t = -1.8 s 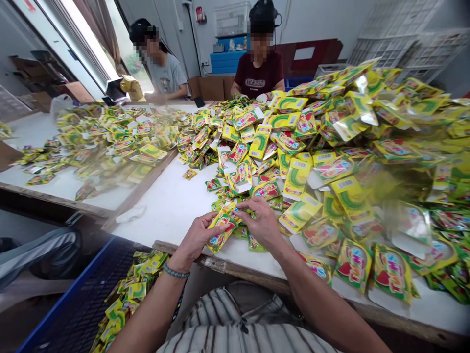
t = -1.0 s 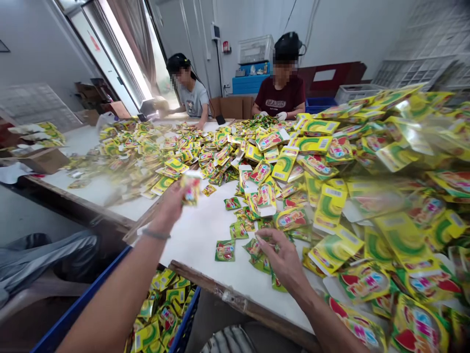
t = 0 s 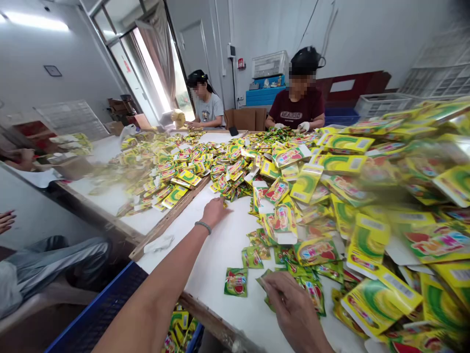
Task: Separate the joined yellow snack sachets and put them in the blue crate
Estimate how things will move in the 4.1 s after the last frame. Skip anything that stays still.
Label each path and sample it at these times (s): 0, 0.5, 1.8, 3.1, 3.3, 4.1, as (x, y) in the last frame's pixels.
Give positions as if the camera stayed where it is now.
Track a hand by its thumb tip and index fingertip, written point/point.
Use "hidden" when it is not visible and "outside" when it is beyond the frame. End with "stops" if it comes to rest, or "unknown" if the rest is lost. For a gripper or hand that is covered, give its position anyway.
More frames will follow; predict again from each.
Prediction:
small yellow sachet: (223, 203) (253, 250) (282, 288) (317, 265) (315, 266) (310, 258)
small green sachet: (269, 284) (276, 267) (283, 292) (315, 270) (313, 270) (309, 262)
yellow watermelon snack pack: (283, 222) (283, 222) (283, 222) (283, 222) (283, 223) (272, 266)
left hand: (226, 204)/(224, 202) (251, 242)/(248, 238) (278, 289)/(267, 273) (278, 229)/(298, 212) (278, 220)/(293, 215) (280, 271)/(279, 260)
right hand: (267, 281)/(263, 289) (275, 266)/(275, 261) (281, 283)/(284, 279) (313, 261)/(308, 254) (307, 263)/(305, 256) (311, 262)/(310, 250)

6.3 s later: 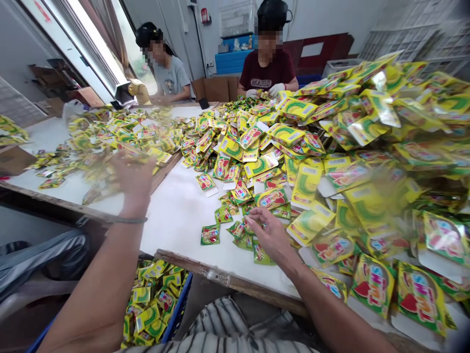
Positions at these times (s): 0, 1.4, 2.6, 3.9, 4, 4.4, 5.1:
small green sachet: (210, 234) (229, 233) (323, 203) (267, 219) (267, 218) (274, 211) (263, 217)
small yellow sachet: hidden (253, 222) (324, 199) (268, 214) (269, 214) (277, 206) (264, 214)
yellow watermelon snack pack: hidden hidden (296, 223) (238, 215) (240, 211) (240, 230) (243, 240)
left hand: (159, 159)/(136, 152) (231, 221)/(224, 218) (301, 233)/(295, 220) (235, 211)/(224, 199) (241, 218)/(231, 209) (240, 230)/(237, 225) (248, 237)/(249, 225)
right hand: (248, 217)/(249, 214) (251, 217)/(254, 213) (317, 191)/(323, 188) (260, 215)/(260, 209) (262, 212)/(262, 204) (268, 207)/(268, 201) (257, 217)/(256, 210)

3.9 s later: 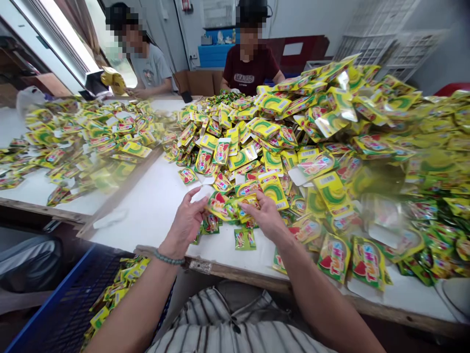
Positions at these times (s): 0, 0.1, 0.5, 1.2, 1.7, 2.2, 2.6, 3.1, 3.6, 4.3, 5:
small green sachet: (245, 207) (246, 206) (253, 199) (243, 206) (234, 209) (235, 212) hidden hidden hidden hidden hidden
small yellow sachet: (247, 203) (247, 202) (255, 195) (243, 203) (235, 208) (236, 211) hidden hidden hidden hidden hidden
yellow watermelon snack pack: (219, 205) (221, 201) (222, 220) (224, 229) (217, 233) (220, 226) (218, 228) (222, 228) hidden hidden hidden
small green sachet: (245, 238) (245, 238) (245, 238) (245, 238) (245, 238) (245, 238) (245, 238) (245, 238) (245, 238) (238, 240) (226, 218)
small yellow sachet: hidden hidden hidden hidden hidden hidden hidden hidden hidden (262, 220) (252, 205)
left hand: (215, 201)/(206, 191) (221, 208)/(213, 201) (221, 219)/(219, 216) (228, 225)/(230, 214) (225, 221)/(225, 214) (227, 221)/(225, 211) (225, 217)/(223, 210) (229, 228)/(229, 227) (188, 173)/(185, 176) (239, 240)/(234, 231) (229, 216)/(220, 212)
right hand: (239, 204)/(240, 199) (241, 201)/(242, 194) (247, 196)/(247, 191) (237, 207)/(236, 200) (237, 212)/(232, 203) (236, 209)/(235, 201) (229, 213)/(227, 217) (229, 214)/(229, 216) (272, 202)/(270, 206) (257, 220)/(260, 221) (253, 201)/(261, 206)

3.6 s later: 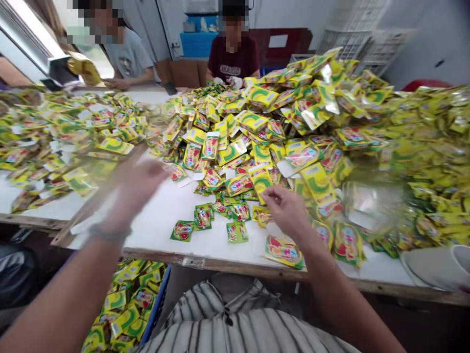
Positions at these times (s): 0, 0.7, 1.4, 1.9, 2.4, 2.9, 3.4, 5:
small green sachet: (236, 232) (231, 233) (218, 213) (233, 213) (261, 189) (250, 201) (237, 218) hidden
small yellow sachet: hidden (253, 212) (243, 198) (236, 211) (260, 185) (250, 197) (238, 213) hidden
yellow watermelon snack pack: hidden hidden hidden hidden (239, 184) (225, 217) (229, 241) (149, 185)
left hand: (176, 168)/(172, 171) (232, 233)/(226, 225) (221, 211)/(211, 207) (235, 213)/(228, 209) (246, 190)/(244, 192) (236, 210)/(230, 199) (244, 232)/(236, 219) (156, 178)/(153, 177)
right hand: (262, 194)/(260, 198) (249, 212)/(252, 213) (244, 194)/(252, 198) (232, 208)/(238, 214) (259, 194)/(260, 188) (247, 195)/(242, 191) (238, 210)/(238, 210) (265, 204)/(265, 206)

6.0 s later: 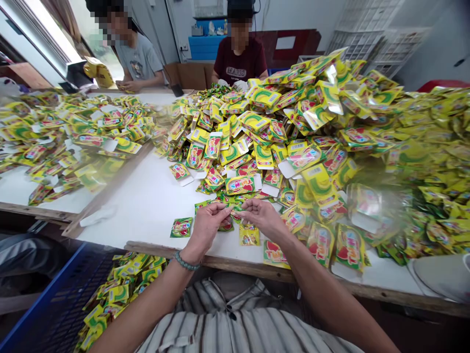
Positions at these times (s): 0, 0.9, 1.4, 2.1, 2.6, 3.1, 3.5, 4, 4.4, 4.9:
small yellow sachet: (250, 234) (250, 234) (253, 236) (237, 212) (252, 203) (260, 191) (248, 198) (242, 202) hidden hidden
small green sachet: (235, 207) (243, 209) (258, 199) (244, 204) (256, 196) (264, 187) (251, 194) (243, 198) hidden hidden
yellow watermelon snack pack: (242, 183) (242, 183) (242, 183) (242, 183) (244, 184) (232, 203) (226, 215) (230, 222) (230, 221) (216, 229)
left hand: (235, 208)/(232, 210) (244, 207)/(235, 212) (250, 232)/(245, 226) (240, 202)/(227, 206) (242, 184)/(239, 172) (237, 202)/(234, 203) (229, 212)/(230, 211) (236, 217)/(234, 218) (235, 215)/(236, 208) (227, 223)/(229, 221)
right hand: (237, 212)/(242, 209) (245, 199)/(248, 203) (254, 200)/(254, 196) (239, 204)/(242, 204) (252, 197)/(251, 194) (260, 188)/(257, 182) (247, 198)/(244, 190) (241, 205)/(243, 200) (242, 205)/(243, 202) (222, 211)/(224, 204)

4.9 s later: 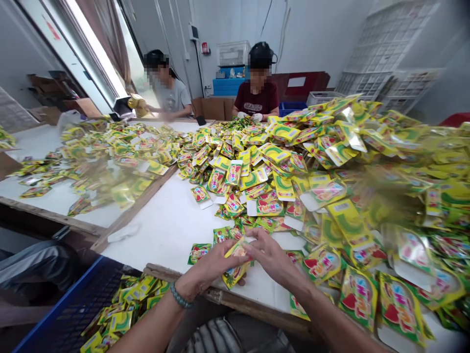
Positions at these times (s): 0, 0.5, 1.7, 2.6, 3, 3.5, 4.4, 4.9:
small yellow and green sachets: hidden hidden (240, 199) (251, 228) (253, 241) (251, 234) (252, 234) (248, 231)
yellow watermelon snack pack: hidden hidden hidden hidden (191, 203) (215, 283) (230, 290) (227, 256)
left hand: (251, 257)/(251, 254) (196, 173)/(186, 159) (212, 220)/(205, 211) (214, 207)/(206, 199) (193, 206)/(198, 201) (215, 270)/(208, 246) (232, 300)/(220, 281) (234, 278)/(220, 252)
right hand: (245, 242)/(245, 234) (248, 235)/(243, 234) (240, 204)/(234, 199) (248, 225)/(253, 227) (249, 244)/(249, 235) (245, 241)/(257, 244) (248, 238)/(259, 242) (246, 231)/(253, 232)

